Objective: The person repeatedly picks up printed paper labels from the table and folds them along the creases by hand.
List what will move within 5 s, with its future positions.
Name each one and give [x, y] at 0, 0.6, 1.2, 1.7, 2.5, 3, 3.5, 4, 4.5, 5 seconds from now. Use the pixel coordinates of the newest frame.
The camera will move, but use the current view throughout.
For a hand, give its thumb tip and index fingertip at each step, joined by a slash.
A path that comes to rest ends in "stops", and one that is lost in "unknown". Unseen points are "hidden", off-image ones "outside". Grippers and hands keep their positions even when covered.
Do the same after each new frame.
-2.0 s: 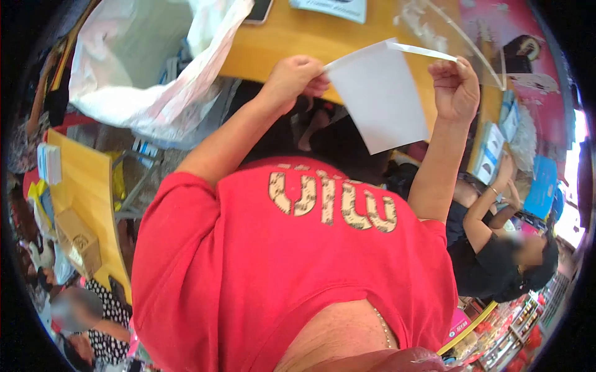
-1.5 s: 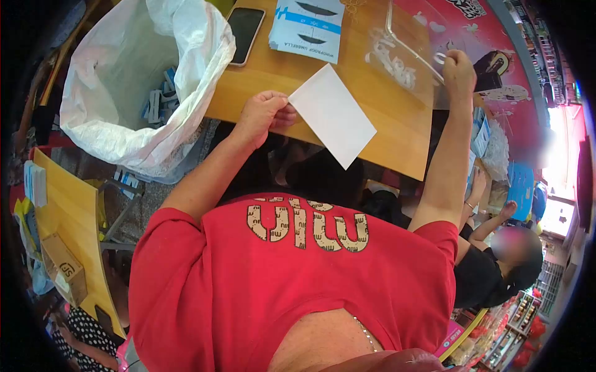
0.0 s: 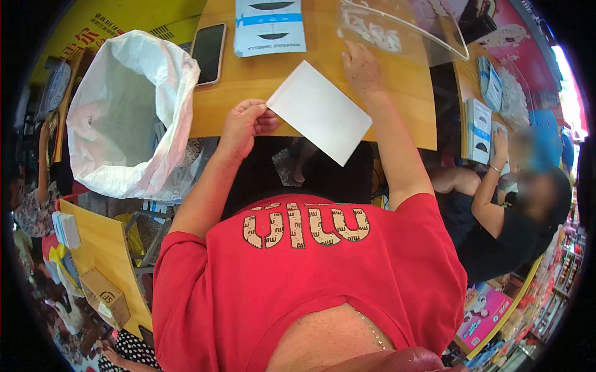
printed umbrella paper label: [319, 112] [318, 113] [336, 106] [323, 152] [339, 157] [329, 153] [332, 145] stops
left hand: [262, 105]/[266, 106] [262, 106]/[266, 108] [288, 108]/[294, 105] [292, 124]/[318, 132] [282, 128]/[292, 128] [306, 140]/[316, 137] [307, 149]/[317, 146] [295, 167]/[314, 150] [299, 167]/[315, 150] [303, 165]/[319, 152]
right hand: [344, 55]/[347, 45] [398, 14]/[402, 12] [315, 127]/[319, 106] [341, 185]/[336, 181] [376, 170]/[373, 169] [363, 178]/[357, 176] [371, 143]/[366, 141] stops

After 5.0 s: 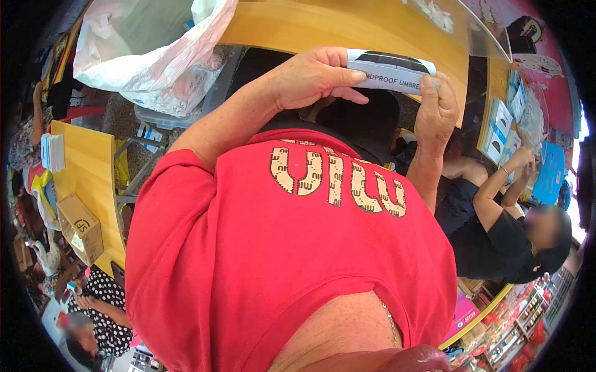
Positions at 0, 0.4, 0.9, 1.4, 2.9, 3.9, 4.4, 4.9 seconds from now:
printed umbrella paper label: [390, 72] [391, 72] [391, 72] [391, 67] [380, 62] [399, 67] [137, 3] hidden
left hand: [364, 74]/[378, 71] [362, 61]/[377, 67] [370, 69]/[382, 71] [367, 61]/[377, 61] [354, 53]/[365, 49] [388, 72]/[393, 65] [67, 60]/[110, 56] outside
right hand: [425, 78]/[422, 79] [426, 78]/[423, 78] [424, 78]/[422, 79] [422, 80]/[423, 78] [425, 83]/[425, 84] [398, 63]/[434, 55] [462, 91]/[453, 79] [410, 87]/[401, 83]

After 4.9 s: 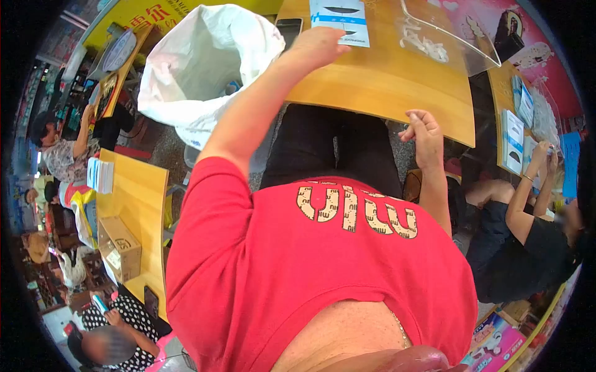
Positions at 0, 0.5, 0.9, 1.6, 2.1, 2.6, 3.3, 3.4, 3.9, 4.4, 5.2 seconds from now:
printed umbrella paper label: [339, 20] [346, 6] [396, 90] [391, 89] [390, 90] [389, 89] [389, 89] [388, 88] stops
left hand: [346, 48]/[341, 34] [345, 17]/[335, 17] [367, 75]/[368, 84] [357, 96]/[361, 100] stops
right hand: [413, 115]/[407, 114] [401, 109]/[396, 109] [392, 79]/[386, 77] [366, 94]/[366, 92] stops

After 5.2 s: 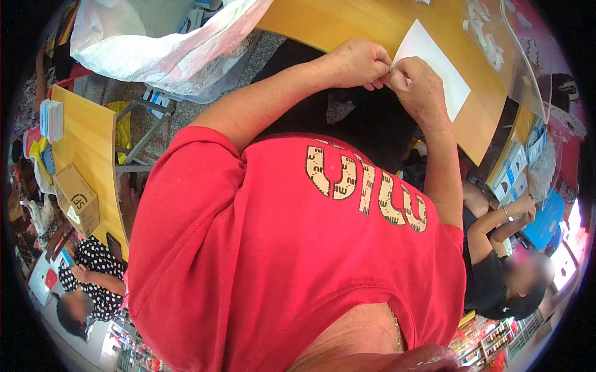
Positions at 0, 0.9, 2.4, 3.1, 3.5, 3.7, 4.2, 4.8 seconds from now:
printed umbrella paper label: [430, 70] [433, 93] [411, 114] [418, 118] [440, 92] [441, 92] [433, 92] [431, 92]
left hand: [389, 68]/[388, 72] [376, 64]/[375, 71] [397, 54]/[409, 69] [391, 73]/[397, 86] [410, 69]/[415, 71] [411, 73]/[421, 73] [402, 74]/[417, 76] [396, 79]/[412, 75]
right hand: [398, 72]/[400, 71] [496, 48]/[496, 48] [435, 159]/[444, 158] [442, 156]/[445, 152] [466, 121]/[463, 119] [466, 114]/[462, 113] [458, 111]/[454, 113] [456, 112]/[452, 113]

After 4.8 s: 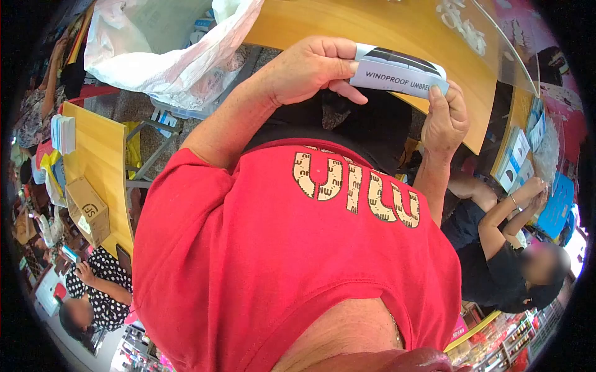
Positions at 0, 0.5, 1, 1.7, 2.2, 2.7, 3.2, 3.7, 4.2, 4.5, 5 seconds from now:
printed umbrella paper label: [399, 72] [398, 71] [401, 72] [397, 72] [401, 77] [166, 25] hidden hidden hidden hidden hidden
printed umbrella paper label: outside outside outside outside outside outside outside [443, 5] [407, 71] stops
left hand: [362, 64]/[379, 60] [361, 76]/[382, 64] [373, 65]/[381, 61] [364, 54]/[376, 55] [379, 70]/[387, 65] [135, 8]/[129, 8] outside outside [358, 60]/[362, 65] [357, 62]/[360, 69] [359, 65]/[360, 69]
right hand: [433, 91]/[430, 93] [433, 90]/[430, 94] [433, 90]/[432, 95] [432, 92]/[430, 87] [438, 77]/[429, 75] [461, 80]/[449, 78] [451, 97]/[441, 99] [476, 119]/[468, 116] [403, 66]/[398, 63] [383, 69]/[381, 63] [368, 67]/[369, 69]

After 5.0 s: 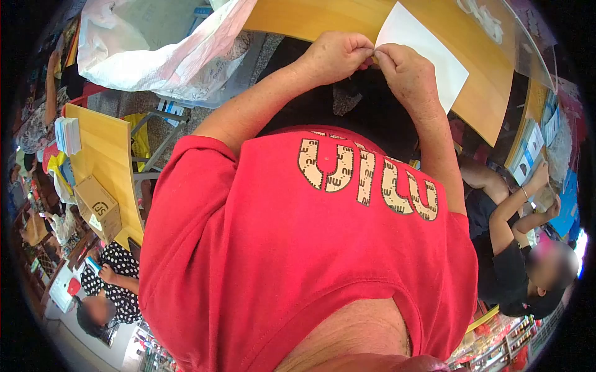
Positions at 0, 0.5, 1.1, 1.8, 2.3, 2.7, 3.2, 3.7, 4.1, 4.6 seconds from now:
printed umbrella paper label: [423, 56] [422, 54] [423, 56] [424, 56] [425, 55] [420, 50] [417, 64] [423, 62] [414, 31] [425, 55]
white adhesive backing strip: hidden hidden hidden hidden [384, 50] [391, 31] [410, 29] hidden hidden hidden
left hand: [371, 51]/[372, 55] [371, 53]/[371, 55] [373, 53]/[374, 56] [375, 54]/[374, 55] [373, 52]/[372, 55] [372, 45]/[372, 51] [381, 52]/[383, 51] [376, 51]/[380, 52] [364, 32]/[371, 31] [359, 27]/[390, 54]
right hand: [381, 53]/[382, 55] [384, 54]/[384, 57] [388, 56]/[388, 57] [386, 56]/[388, 57] [393, 53]/[395, 54] [405, 44]/[408, 32] [428, 37]/[428, 36] unknown

